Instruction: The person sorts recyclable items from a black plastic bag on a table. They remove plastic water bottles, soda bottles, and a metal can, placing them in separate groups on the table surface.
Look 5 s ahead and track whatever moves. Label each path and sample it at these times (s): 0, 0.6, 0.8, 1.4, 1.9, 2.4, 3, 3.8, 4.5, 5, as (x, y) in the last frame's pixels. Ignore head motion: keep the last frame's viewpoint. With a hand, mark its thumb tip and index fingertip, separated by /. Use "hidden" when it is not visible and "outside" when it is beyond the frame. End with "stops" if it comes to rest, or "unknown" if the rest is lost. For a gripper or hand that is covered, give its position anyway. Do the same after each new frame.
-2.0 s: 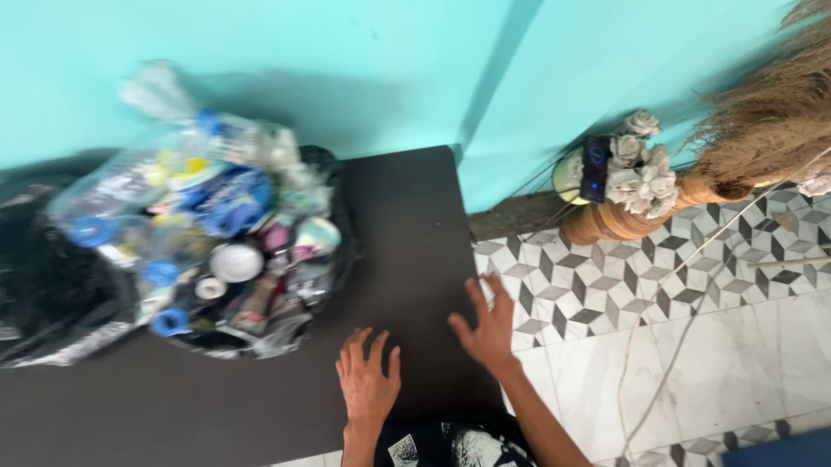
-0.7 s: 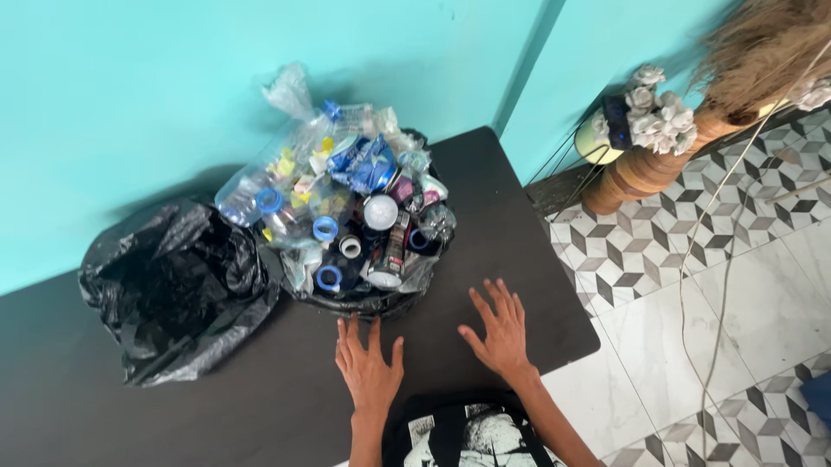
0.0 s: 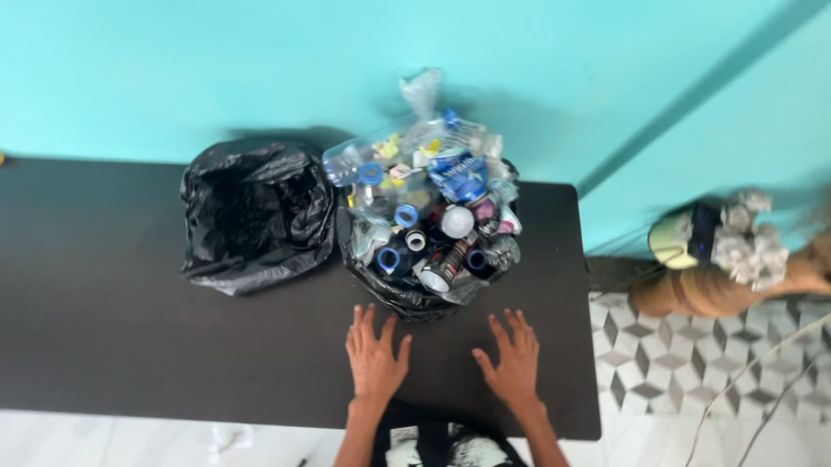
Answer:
empty black plastic bag: (257, 215) (257, 215) (257, 215) (244, 199) (237, 206) (234, 208) (253, 201) (251, 210) (262, 208) (278, 223)
left hand: (406, 339)/(392, 316) (304, 308)/(291, 300) (249, 300)/(239, 301) (233, 246)/(222, 237) (160, 234)/(162, 202) (178, 236)/(194, 200) (180, 236)/(169, 206) (255, 229)/(250, 212) (224, 172)/(226, 166) (209, 140)/(219, 136)
right hand: (476, 349)/(493, 317) (374, 344)/(379, 311) (352, 319)/(357, 299) (305, 236)/(297, 216) (354, 259)/(356, 237) (299, 207)/(307, 164) (329, 189)/(335, 141) (308, 249)/(317, 250) (356, 258)/(366, 246) (391, 269)/(378, 263)

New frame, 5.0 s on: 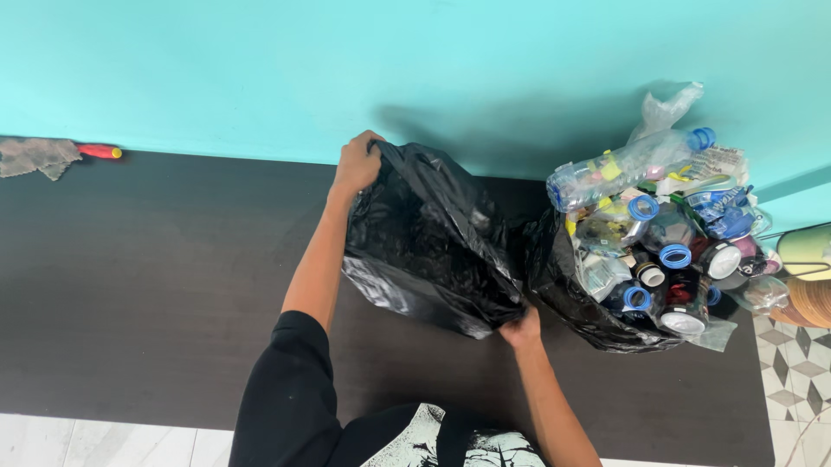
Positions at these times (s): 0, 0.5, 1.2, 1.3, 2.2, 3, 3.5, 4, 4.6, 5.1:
left hand: (374, 149)/(381, 145) (413, 151)/(410, 139) (361, 282)/(347, 258) (356, 280)/(349, 244) (380, 246)/(373, 211) (393, 283)/(361, 264) (429, 306)/(426, 302) (552, 327)/(548, 325) (616, 254)/(592, 209) (620, 246)/(597, 204)
right hand: (522, 291)/(505, 282) (490, 296)/(507, 286) (482, 227)/(496, 204) (487, 217)/(504, 196) (474, 209)/(479, 181) (486, 313)/(498, 289) (557, 326)/(563, 328) (619, 334)/(627, 335) (623, 331)/(635, 336) (617, 333)/(626, 336)

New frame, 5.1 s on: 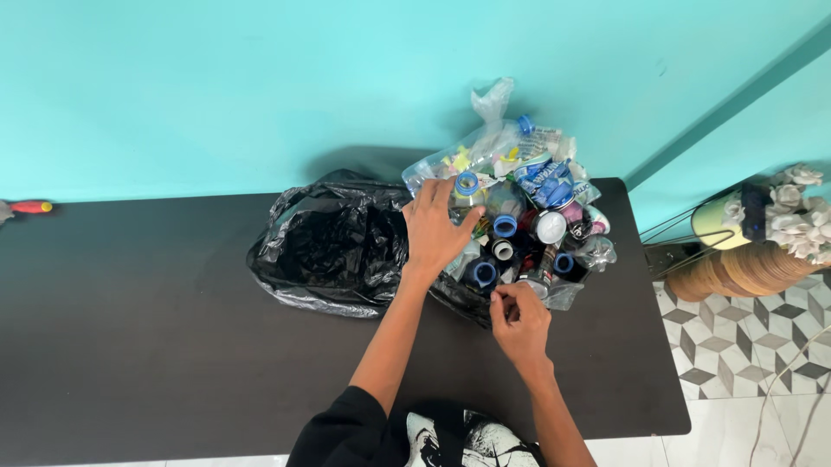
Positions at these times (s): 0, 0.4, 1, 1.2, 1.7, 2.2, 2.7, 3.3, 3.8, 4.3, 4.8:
clear plastic bottle with blue neck: (465, 205) (470, 197) (463, 180) (456, 177) (428, 168) (455, 223) (378, 247) (270, 255) (204, 259) (184, 222) (206, 209)
left hand: (481, 209)/(456, 176) (486, 202)/(461, 166) (475, 168)/(452, 130) (468, 167)/(445, 129) (414, 168)/(389, 142) (391, 192)/(402, 189) (340, 201)/(363, 182) (224, 207)/(251, 199) (169, 220)/(192, 212) (200, 203)/(193, 186) (227, 202)/(212, 182)
right hand: (495, 290)/(501, 290) (491, 289)/(506, 274) (483, 289)/(489, 273) (482, 288)/(492, 273) (488, 288)/(498, 278) (506, 261)/(524, 229) (453, 279)/(413, 274) (345, 279)/(315, 277) (277, 281)/(246, 277) (272, 277)/(272, 272) (281, 273)/(289, 264)

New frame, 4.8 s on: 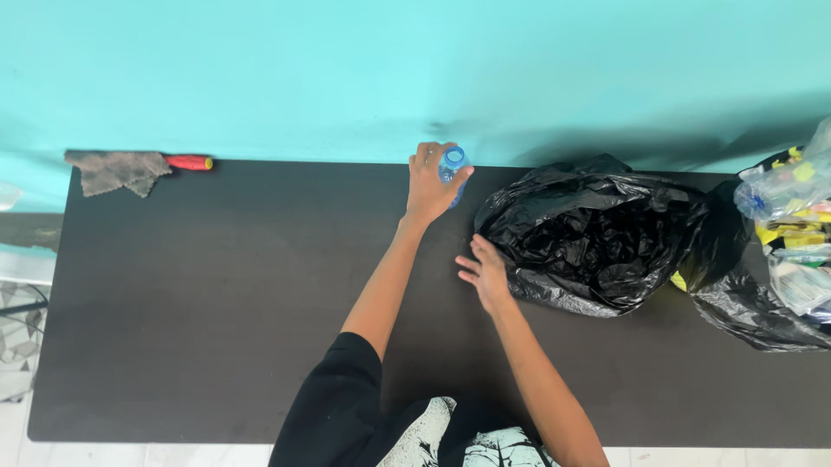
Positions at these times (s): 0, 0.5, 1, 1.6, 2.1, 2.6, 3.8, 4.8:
clear plastic bottle with blue neck: (453, 178) (472, 159) stops
clear plastic bottle with blue neck: (792, 182) (792, 182) (792, 182) (792, 182) (792, 182) (792, 182) (748, 198) (644, 307)
left hand: (470, 172)/(454, 147) (479, 181)/(439, 145) (470, 253)/(463, 248) (550, 310)/(546, 308) (624, 284)/(619, 283) (718, 202)/(692, 165) (663, 242)/(649, 217) (607, 363)/(610, 304)
right hand: (480, 248)/(476, 237) (472, 259)/(466, 247) (505, 266)/(496, 258) (618, 298)/(610, 295) (672, 328)/(664, 324) (699, 336)/(689, 333) (685, 337)/(675, 331) (610, 317)/(630, 295)

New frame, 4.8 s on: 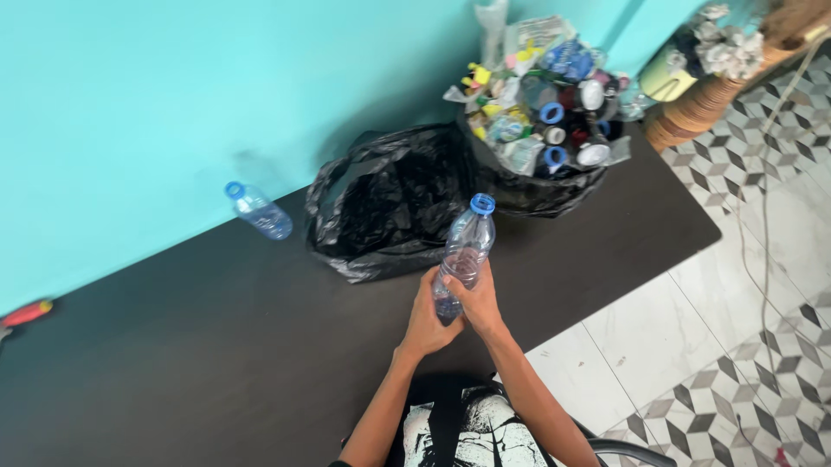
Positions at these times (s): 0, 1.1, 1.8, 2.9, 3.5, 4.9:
clear plastic bottle with blue neck: (464, 256) (375, 290) (337, 313) (243, 255) (242, 251) (234, 226)
left hand: (465, 317)/(442, 268) (414, 334)/(382, 301) (371, 343)/(344, 316) (279, 275)/(245, 253) (281, 267)/(243, 247) (299, 305)/(294, 304)
right hand: (447, 278)/(459, 250) (374, 311)/(387, 286) (344, 332)/(354, 297) (363, 278)/(377, 248) (345, 281)/(354, 260) (334, 281)/(337, 259)

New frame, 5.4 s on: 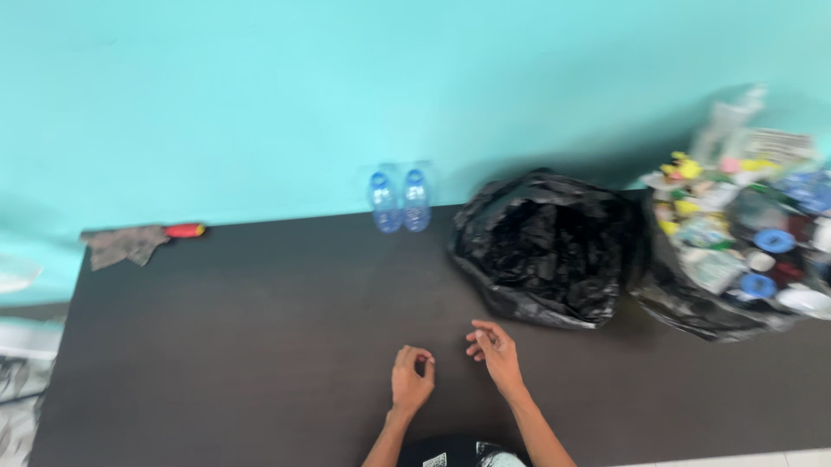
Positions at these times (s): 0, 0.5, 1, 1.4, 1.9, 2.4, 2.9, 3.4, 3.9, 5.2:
clear plastic bottle with blue neck: (758, 214) (758, 214) (758, 214) (758, 214) (774, 224) (789, 233) (783, 237) (722, 260) (612, 322) (394, 333)
left hand: (428, 358)/(427, 357) (508, 343)/(505, 339) (602, 351)/(596, 352) (704, 313)/(706, 310) (763, 276)/(795, 237) (779, 282)/(806, 257) (756, 288)/(761, 259) (666, 317)/(647, 291) (536, 322)/(535, 310) (373, 313)/(361, 289)
right hand: (478, 329)/(473, 320) (582, 339)/(575, 335) (638, 351)/(630, 347) (666, 350)/(658, 347) (666, 340)/(658, 337) (665, 340)/(656, 337) (658, 338)/(649, 335) (658, 342)/(650, 337) (722, 358)/(681, 308) (427, 379)/(408, 342)

